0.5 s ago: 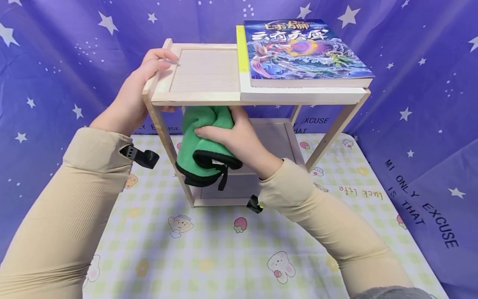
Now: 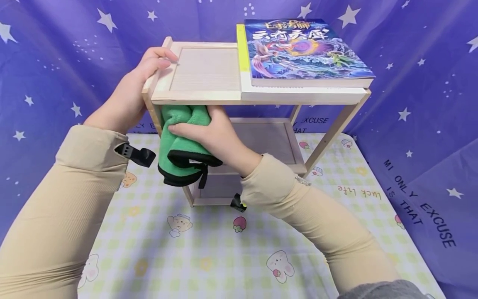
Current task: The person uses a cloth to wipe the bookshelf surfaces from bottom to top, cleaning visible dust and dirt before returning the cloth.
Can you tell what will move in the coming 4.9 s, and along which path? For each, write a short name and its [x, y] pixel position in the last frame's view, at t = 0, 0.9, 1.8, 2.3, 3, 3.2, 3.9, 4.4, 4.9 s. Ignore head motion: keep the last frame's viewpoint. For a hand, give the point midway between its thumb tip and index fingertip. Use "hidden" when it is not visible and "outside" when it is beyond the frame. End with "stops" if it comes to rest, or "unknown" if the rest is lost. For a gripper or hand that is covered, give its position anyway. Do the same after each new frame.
green cloth with black trim: [185, 146] [185, 155] [192, 172] [189, 172] [188, 170] [188, 169] [185, 159] [181, 146] [181, 143]
right hand: [182, 106] [170, 124] [174, 157] [174, 157] [174, 156] [175, 155] [175, 139] [176, 125] [180, 119]

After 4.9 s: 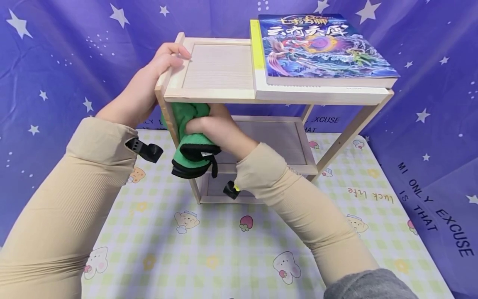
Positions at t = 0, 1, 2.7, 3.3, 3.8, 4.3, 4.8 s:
green cloth with black trim: [192, 141] [185, 148] [203, 204] [197, 199] [192, 197] [187, 193] [184, 190]
right hand: [191, 117] [189, 139] [213, 188] [212, 171] [207, 178] [198, 180] [186, 180]

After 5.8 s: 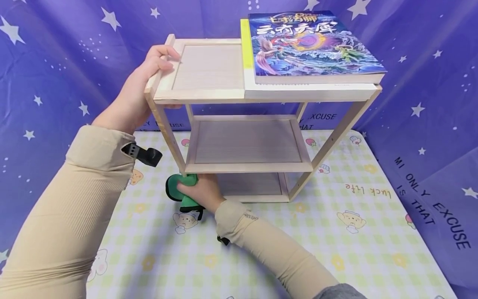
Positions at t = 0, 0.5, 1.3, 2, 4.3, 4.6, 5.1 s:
green cloth with black trim: [184, 192] [188, 197] [194, 206] [197, 199] hidden [194, 195] [196, 200]
right hand: [188, 179] [190, 187] [196, 194] [203, 184] unknown

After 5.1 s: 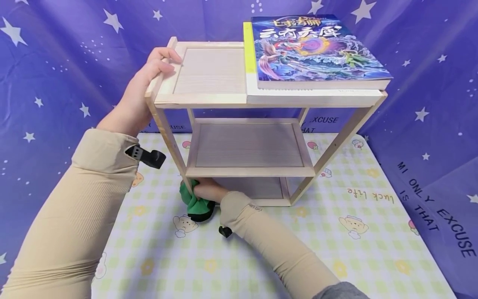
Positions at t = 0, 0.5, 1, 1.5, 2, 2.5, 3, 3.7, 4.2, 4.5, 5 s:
green cloth with black trim: [196, 203] [197, 206] [197, 206] [197, 205] [195, 200] [191, 196] [190, 194] [191, 195] [193, 198] [195, 200] [195, 203]
right hand: [196, 191] [198, 194] [199, 192] [201, 188] [204, 185] [201, 185] [199, 182] [199, 181] [201, 181] [203, 182] [203, 187]

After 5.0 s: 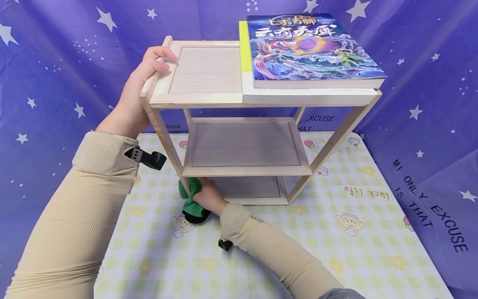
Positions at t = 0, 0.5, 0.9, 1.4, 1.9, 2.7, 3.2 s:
green cloth with black trim: [193, 203] [194, 207] [194, 207] [198, 206] [208, 207] [233, 214] [244, 232]
right hand: [200, 187] [199, 193] [201, 194] [206, 192] [218, 193] [239, 200] [246, 212]

